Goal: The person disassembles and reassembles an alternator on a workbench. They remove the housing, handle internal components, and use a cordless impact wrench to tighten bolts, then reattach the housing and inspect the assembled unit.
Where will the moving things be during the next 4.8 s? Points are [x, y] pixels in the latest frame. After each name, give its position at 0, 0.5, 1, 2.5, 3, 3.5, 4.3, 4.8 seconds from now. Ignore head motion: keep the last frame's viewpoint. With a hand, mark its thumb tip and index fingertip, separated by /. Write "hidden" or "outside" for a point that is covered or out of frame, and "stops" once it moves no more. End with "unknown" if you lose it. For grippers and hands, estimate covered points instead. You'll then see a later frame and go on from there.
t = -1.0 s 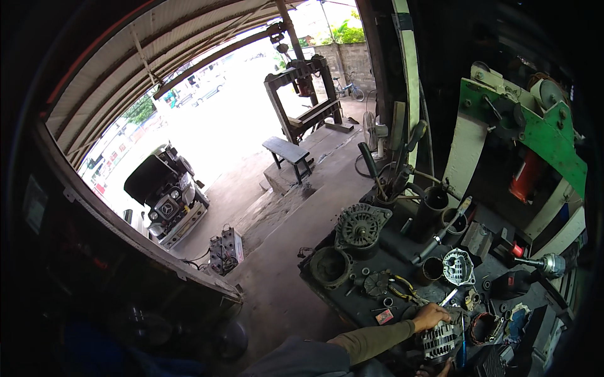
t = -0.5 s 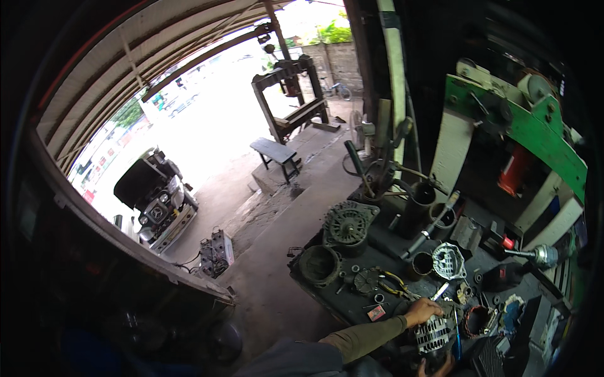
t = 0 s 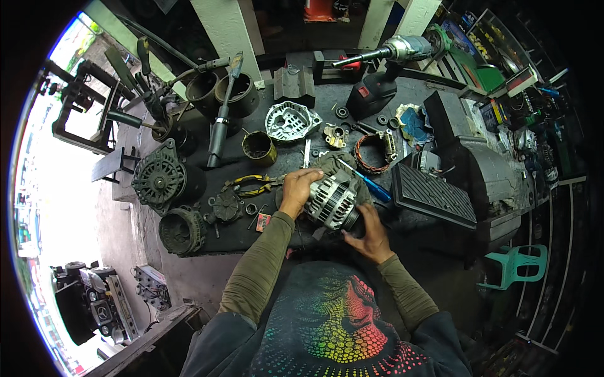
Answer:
left hand: [319, 174]/[322, 172] [318, 174]/[321, 171] [317, 174]/[320, 171] [315, 176]/[318, 172] stops
right hand: [347, 230]/[357, 209] [370, 226]/[347, 249] [359, 228]/[354, 228] [363, 273]/[363, 277] [345, 236]/[367, 212] [340, 234]/[358, 208] [336, 234]/[350, 208] [349, 212]/[349, 211]

